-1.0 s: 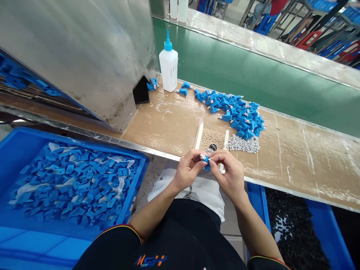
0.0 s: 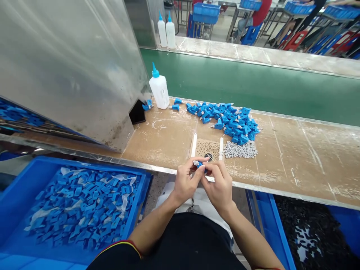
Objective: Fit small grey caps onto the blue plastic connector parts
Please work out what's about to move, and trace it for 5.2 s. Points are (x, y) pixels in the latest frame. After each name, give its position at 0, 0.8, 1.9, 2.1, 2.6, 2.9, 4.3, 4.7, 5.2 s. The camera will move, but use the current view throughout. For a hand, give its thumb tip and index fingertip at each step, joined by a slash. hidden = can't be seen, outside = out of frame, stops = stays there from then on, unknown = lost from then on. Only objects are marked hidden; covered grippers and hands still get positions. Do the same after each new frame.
blue plastic connector: (199, 164) hidden (316, 167) stops
blue plastic connector: hidden hidden (184, 160) (184, 159) (182, 159) (182, 160) (179, 158) (183, 162) (189, 169)
left hand: (204, 167)/(207, 161) (203, 124)/(206, 124) (189, 160)/(187, 159) (189, 160)/(187, 158) (186, 158)/(185, 155) (186, 158)/(185, 155) (182, 157)/(184, 153) (184, 161)/(185, 158) (192, 171)/(191, 166)
right hand: (202, 168)/(200, 169) (292, 157)/(292, 158) (238, 161)/(236, 163) (236, 161)/(236, 164) (239, 162)/(238, 165) (235, 165)/(235, 168) (204, 161)/(207, 166) (202, 162)/(201, 166) (195, 170)/(193, 173)

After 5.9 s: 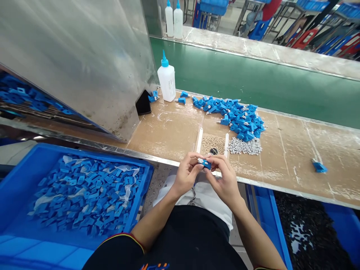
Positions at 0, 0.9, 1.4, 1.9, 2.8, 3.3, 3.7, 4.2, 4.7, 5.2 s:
blue plastic connector: (205, 164) (305, 164) (310, 168) stops
blue plastic connector: hidden hidden (190, 118) (187, 150) (187, 151) stops
small grey cap: hidden hidden hidden hidden hidden hidden hidden hidden (219, 157) (209, 153)
left hand: (206, 166)/(205, 159) (202, 102)/(207, 101) (193, 121)/(193, 117) (193, 152)/(189, 148) (191, 153)/(189, 148) stops
right hand: (207, 167)/(205, 162) (303, 155)/(306, 165) (244, 157)/(243, 158) (242, 155)/(238, 156) (243, 154)/(242, 155) (244, 154)/(244, 158) (244, 158)/(246, 160) (230, 158)/(229, 161) (222, 156)/(221, 159) (211, 154)/(213, 158)

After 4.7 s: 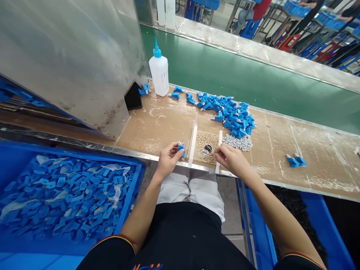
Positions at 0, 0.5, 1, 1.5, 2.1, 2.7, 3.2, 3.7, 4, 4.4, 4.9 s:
blue plastic connector: (181, 150) (181, 150) (196, 160) (199, 163) (203, 160) (264, 145) (288, 159) (288, 159) (288, 159) hidden hidden
blue plastic connector: hidden hidden hidden hidden hidden hidden (196, 106) (191, 148) (191, 152) (186, 153) (185, 152)
small grey cap: (213, 154) (204, 150) hidden hidden hidden hidden hidden hidden hidden hidden hidden
left hand: (185, 151)/(184, 146) (185, 151)/(184, 148) (199, 163)/(194, 158) (202, 165)/(200, 160) (206, 163)/(205, 152) (199, 110)/(205, 107) (190, 112)/(191, 108) (193, 150)/(188, 147) (193, 150)/(188, 147) (190, 149)/(187, 147) (187, 147)/(187, 143)
right hand: (216, 153)/(215, 156) (205, 151)/(207, 155) (201, 161)/(201, 165) (204, 162)/(202, 166) (204, 163)/(203, 159) (260, 146)/(260, 147) (246, 153)/(243, 154) (232, 153)/(229, 155) (233, 153)/(231, 156) (227, 155)/(227, 158) (223, 154)/(224, 158)

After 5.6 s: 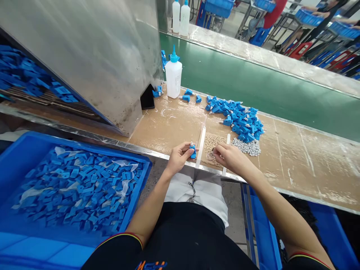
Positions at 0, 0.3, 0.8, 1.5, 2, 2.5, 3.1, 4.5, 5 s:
blue plastic connector: (193, 151) (203, 158) (209, 162) (212, 162) (244, 155) (310, 170) (316, 176) stops
bunch of blue connectors: hidden hidden hidden (191, 63) (191, 63) (191, 63) (191, 63) (200, 75) (213, 94)
left hand: (196, 149)/(195, 147) (204, 158)/(201, 154) (214, 164)/(210, 160) (221, 165)/(218, 157) (228, 132)/(228, 128) (202, 101)/(202, 101) (203, 133)/(191, 135) (210, 69)/(205, 64) (217, 92)/(216, 91)
right hand: (215, 152)/(215, 157) (215, 156)/(214, 160) (216, 162)/(215, 166) (216, 165)/(214, 162) (252, 154)/(250, 152) (304, 161)/(299, 162) (241, 156)/(238, 156) unknown

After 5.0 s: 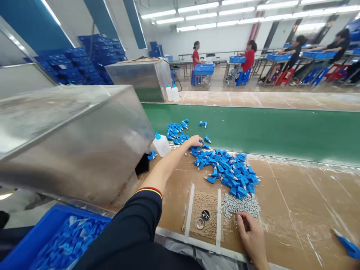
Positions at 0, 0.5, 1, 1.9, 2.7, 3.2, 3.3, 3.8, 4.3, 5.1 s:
bunch of blue connectors: (176, 133) (176, 133) (186, 138) (197, 161) hidden hidden hidden hidden hidden hidden
bunch of blue connectors: hidden hidden hidden (216, 124) (216, 124) (216, 124) (216, 124) (214, 126) (219, 132) (228, 143)
left hand: (201, 145)/(201, 143) (192, 150)/(193, 146) (184, 129)/(177, 125) (194, 160)/(196, 157) (199, 140)/(200, 134) (200, 143)/(201, 140) (197, 140)/(197, 136) (201, 136)/(198, 126) (207, 139)/(211, 132) (218, 149)/(220, 148)
right hand: (236, 215)/(234, 218) (239, 185)/(236, 184) (218, 129)/(217, 128) (196, 151)/(197, 155) (222, 148)/(222, 146) (223, 149)/(222, 147) (218, 155)/(215, 151) (210, 124)/(211, 121) (212, 145)/(209, 135) (227, 152)/(222, 147)

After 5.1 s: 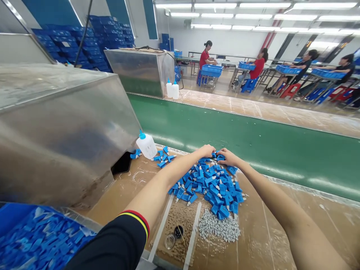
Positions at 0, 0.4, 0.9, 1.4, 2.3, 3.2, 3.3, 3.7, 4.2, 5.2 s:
blue plastic connector: hidden hidden hidden hidden (149, 199) (153, 239) (153, 239) (153, 237) (153, 236) (151, 235)
bunch of blue connectors: (218, 156) (229, 156) (273, 178) (292, 261) hidden hidden hidden hidden hidden hidden
left hand: (210, 157)/(213, 156) (204, 163)/(208, 163) (242, 179)/(244, 168) (232, 175)/(234, 171) (156, 203)/(161, 193) (153, 241)/(159, 222) (155, 240)/(160, 223) (154, 239)/(160, 222) (154, 239)/(161, 222) (151, 236)/(160, 219)
right hand: (219, 161)/(215, 155) (224, 156)/(224, 152) (254, 166)/(256, 167) (256, 207)/(257, 201) (167, 186)/(173, 184) (204, 239)/(204, 239) (204, 237)/(203, 239) (207, 244)/(204, 245) (204, 243)/(204, 249) (173, 243)/(174, 251)

